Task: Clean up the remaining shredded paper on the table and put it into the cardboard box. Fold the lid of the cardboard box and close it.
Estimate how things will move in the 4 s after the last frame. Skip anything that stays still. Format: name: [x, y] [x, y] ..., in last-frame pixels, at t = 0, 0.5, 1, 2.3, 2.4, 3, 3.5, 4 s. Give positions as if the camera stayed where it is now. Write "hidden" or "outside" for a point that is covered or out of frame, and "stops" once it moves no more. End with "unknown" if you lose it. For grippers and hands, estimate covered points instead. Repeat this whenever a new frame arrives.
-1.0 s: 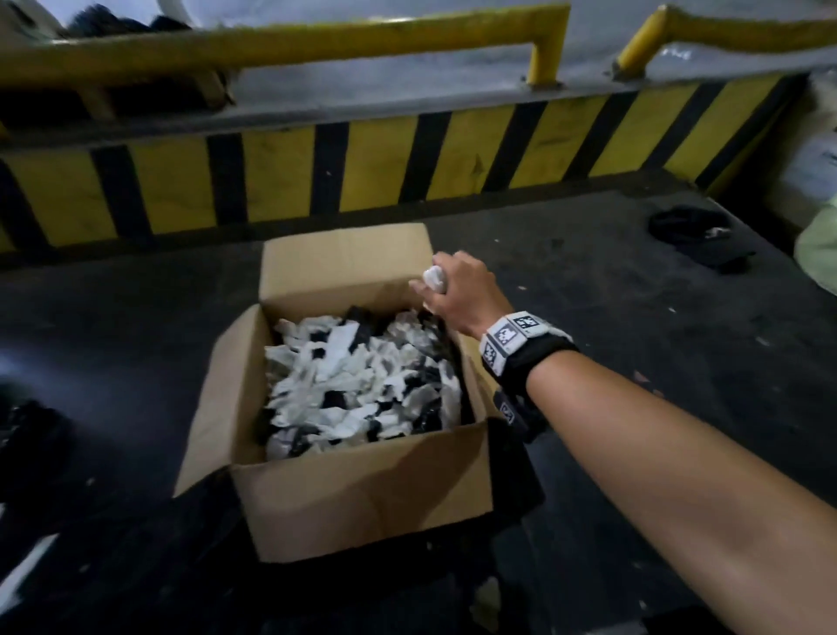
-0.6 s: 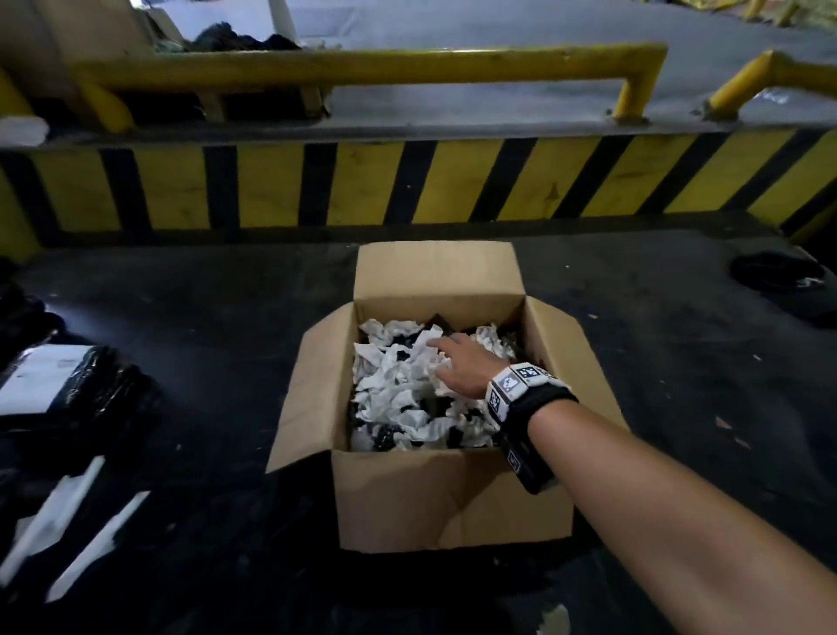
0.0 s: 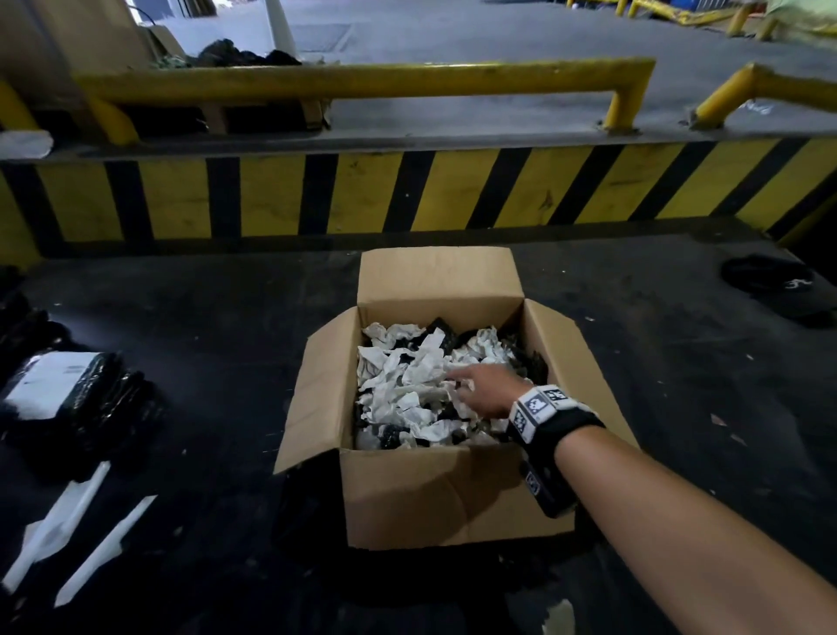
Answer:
brown cardboard box: [447, 397] [450, 397] [450, 398] [460, 403] [463, 409] [467, 406] [447, 369] [445, 361]

